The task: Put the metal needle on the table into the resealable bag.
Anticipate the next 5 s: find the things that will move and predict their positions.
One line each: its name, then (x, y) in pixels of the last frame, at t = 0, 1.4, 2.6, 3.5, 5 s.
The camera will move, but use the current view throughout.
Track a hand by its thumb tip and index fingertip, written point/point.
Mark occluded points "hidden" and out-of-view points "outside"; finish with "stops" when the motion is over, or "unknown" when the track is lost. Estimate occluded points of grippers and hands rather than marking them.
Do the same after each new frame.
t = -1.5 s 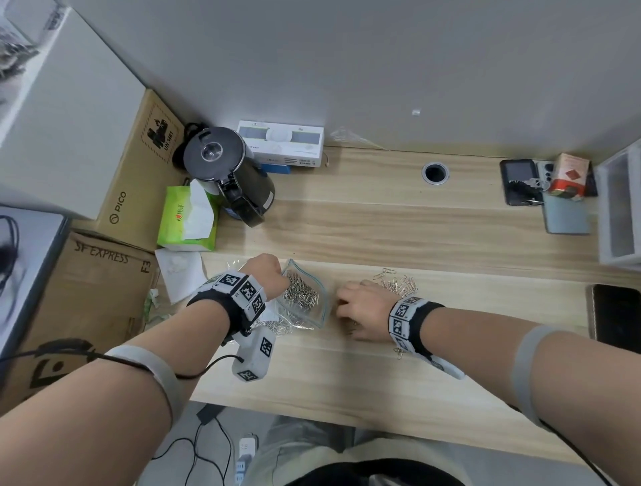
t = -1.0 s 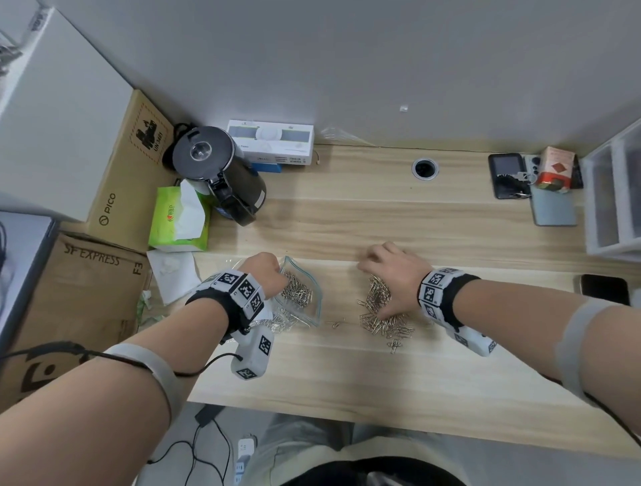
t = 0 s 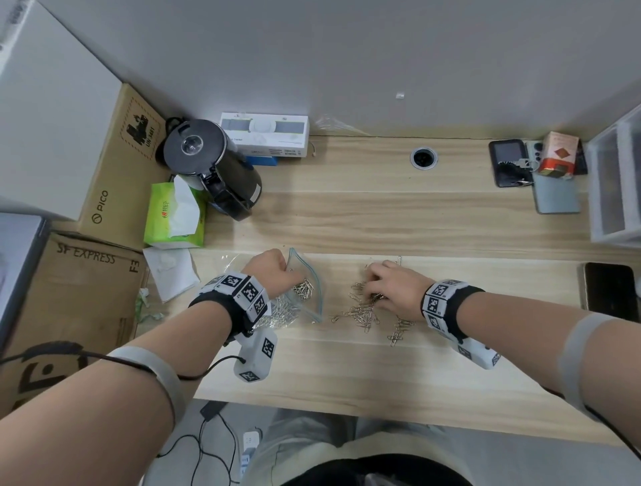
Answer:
clear resealable bag with blue zip: (295, 296) (290, 289) (275, 294) (305, 291) (306, 297)
bunch of metal needles: (369, 311) (374, 308) (359, 315) (386, 309) (367, 316)
left hand: (301, 276)/(283, 274) (275, 273)/(270, 271) (254, 270)/(246, 277) (303, 268)/(298, 266) (303, 272)/(297, 272)
right hand: (374, 305)/(365, 298) (352, 274)/(350, 256) (329, 303)/(323, 287) (390, 291)/(391, 253) (371, 321)/(365, 311)

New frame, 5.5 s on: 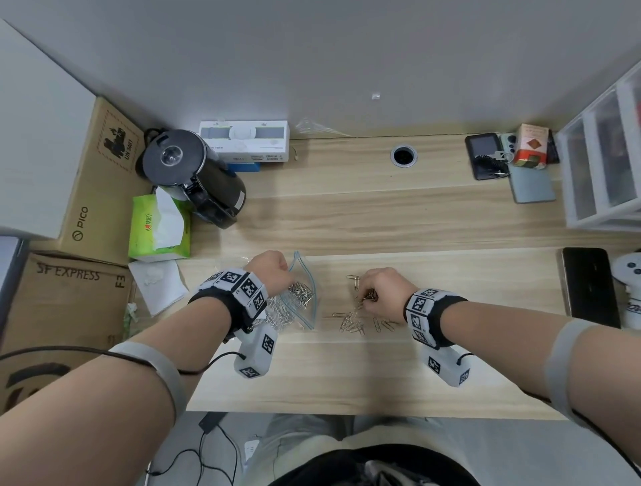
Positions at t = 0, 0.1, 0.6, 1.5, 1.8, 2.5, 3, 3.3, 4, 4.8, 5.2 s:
bunch of metal needles: (366, 304) (365, 299) (301, 289) (360, 306) (361, 304) (359, 303) (350, 313) (355, 294) (347, 294) (335, 303) (347, 303)
left hand: (290, 277)/(285, 276) (288, 276)/(284, 275) (288, 277)/(281, 276) (293, 276)/(286, 276) (289, 275)/(283, 277) (286, 277)/(283, 277) (283, 276)/(280, 276) (281, 276)/(278, 277) (275, 278)/(270, 278) stops
right hand: (367, 303)/(359, 303) (362, 299)/(355, 298) (302, 299)/(287, 283) (376, 290)/(377, 297) (393, 269)/(392, 278) (380, 305)/(387, 324) (353, 299)/(353, 294) (354, 340)/(349, 345) (352, 319)/(346, 265) (337, 305)/(333, 300) (349, 300)/(340, 302)

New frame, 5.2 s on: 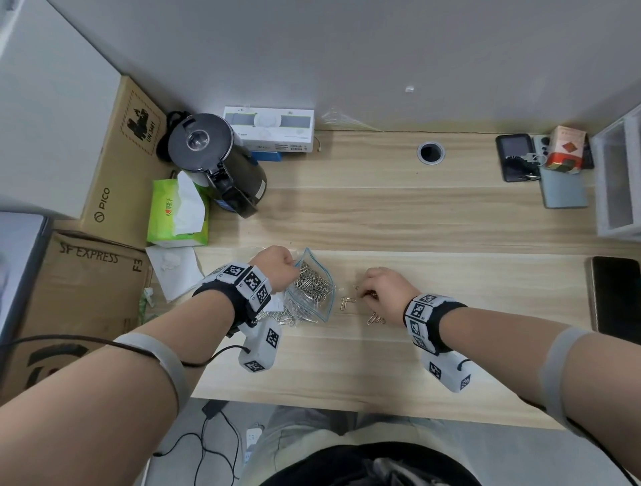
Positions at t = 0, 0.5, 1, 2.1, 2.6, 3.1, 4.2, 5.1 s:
bunch of metal needles: (366, 301) (335, 272) (372, 304) (372, 299) (371, 294) (312, 274) (372, 298) (364, 296)
right hand: (368, 298)/(359, 299) (323, 280)/(319, 278) (366, 286)/(358, 259) (371, 303)/(364, 298) (375, 296)/(362, 295) (305, 279)/(302, 269) (366, 318)/(371, 294) (379, 296)/(367, 293)

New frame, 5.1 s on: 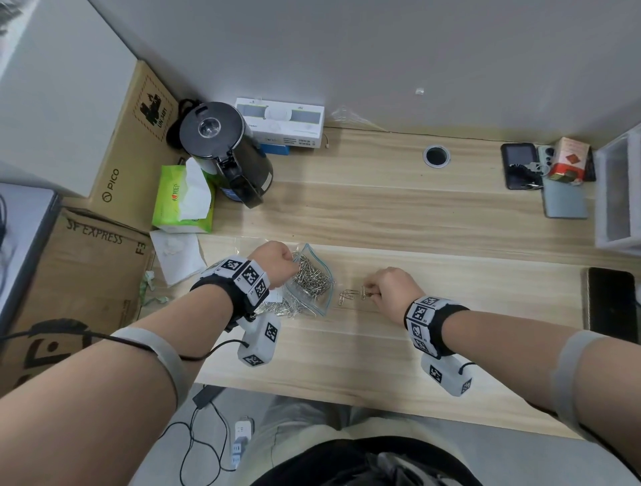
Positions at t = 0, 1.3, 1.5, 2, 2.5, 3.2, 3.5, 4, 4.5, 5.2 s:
bunch of metal needles: (363, 293) (349, 295) (349, 295) (349, 295) (349, 295) (347, 290) (350, 292) (345, 295) (355, 277) (306, 273)
left hand: (292, 266)/(287, 267) (279, 266)/(276, 268) (281, 265)/(279, 266) (284, 267)/(282, 269) (277, 270)/(274, 272) (274, 271)/(271, 273) (275, 271)/(273, 272) (277, 271)/(274, 272) (281, 272)/(275, 271) (298, 253)/(286, 269)
right hand: (377, 293)/(365, 289) (372, 257)/(371, 258) (387, 283)/(388, 283) (399, 303)/(398, 299) (368, 292)/(365, 291) (341, 298)/(354, 289) (356, 295)/(350, 292) (360, 294)/(343, 296) (360, 283)/(356, 277) (320, 283)/(345, 261)

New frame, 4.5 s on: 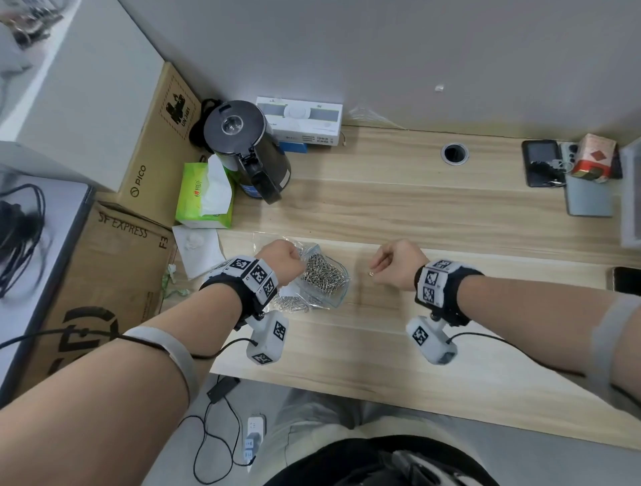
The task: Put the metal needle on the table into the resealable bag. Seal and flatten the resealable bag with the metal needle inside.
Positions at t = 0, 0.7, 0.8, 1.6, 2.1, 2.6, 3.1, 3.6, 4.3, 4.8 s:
clear resealable bag with blue zip: (319, 278) (321, 277) (323, 276) (339, 244) (368, 231) (389, 217) (390, 210) (385, 221) (377, 224) (375, 225)
bunch of metal needles: (372, 273) (323, 268) (326, 269) (331, 272) (367, 254) (385, 238) (394, 224) (383, 230) (374, 233) (373, 232)
left hand: (299, 267)/(293, 265) (316, 248)/(304, 264) (316, 243)/(307, 261) (333, 211)/(327, 225) (336, 206)/(336, 195) (347, 192)/(345, 195) (362, 190)/(364, 196) (366, 195)/(365, 203) (348, 208)/(342, 208) (342, 205)/(339, 209)
right hand: (377, 279)/(373, 273) (338, 277)/(361, 257) (330, 289)/(363, 268) (366, 234)/(369, 217) (397, 208)/(395, 199) (431, 192)/(430, 190) (430, 202)/(434, 190) (376, 198)/(379, 199) (361, 200)/(364, 200) (353, 201)/(357, 201)

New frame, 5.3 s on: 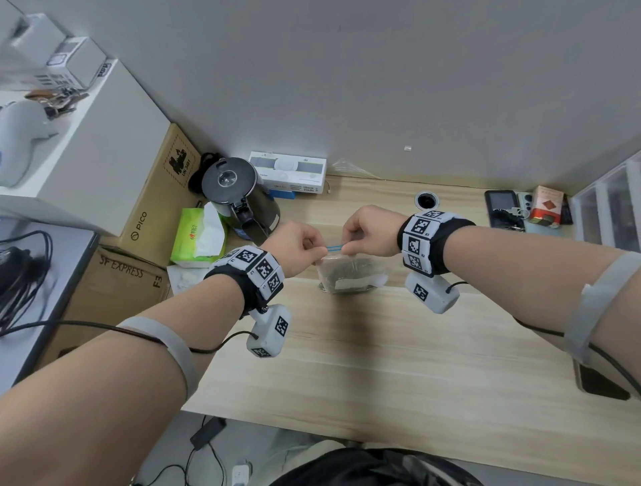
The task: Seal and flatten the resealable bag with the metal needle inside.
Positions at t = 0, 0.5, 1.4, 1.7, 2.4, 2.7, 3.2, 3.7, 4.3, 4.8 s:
clear resealable bag with blue zip: (352, 269) (349, 263) (355, 261) (356, 260) (360, 257) (367, 260) (372, 260) (369, 259) (365, 261) (361, 261)
bunch of metal needles: (351, 275) (351, 272) (354, 272) (355, 272) (358, 268) (363, 267) (365, 266) (361, 266) stops
left hand: (323, 251)/(323, 257) (315, 245)/(315, 252) (316, 246)/(315, 251) (316, 248)/(312, 253) (348, 233)/(346, 224) (377, 241)/(372, 242) (383, 237)/(376, 243) (374, 236)/(369, 242) (364, 239)/(361, 245) (355, 237)/(357, 240)
right hand: (341, 251)/(346, 253) (363, 243)/(369, 247) (393, 245)/(394, 248) (397, 242)/(394, 247) (391, 230)/(392, 240) (389, 233)/(386, 240) (392, 233)/(389, 240) (391, 232)/(390, 239) (384, 237)/(384, 237) (375, 238)/(375, 239)

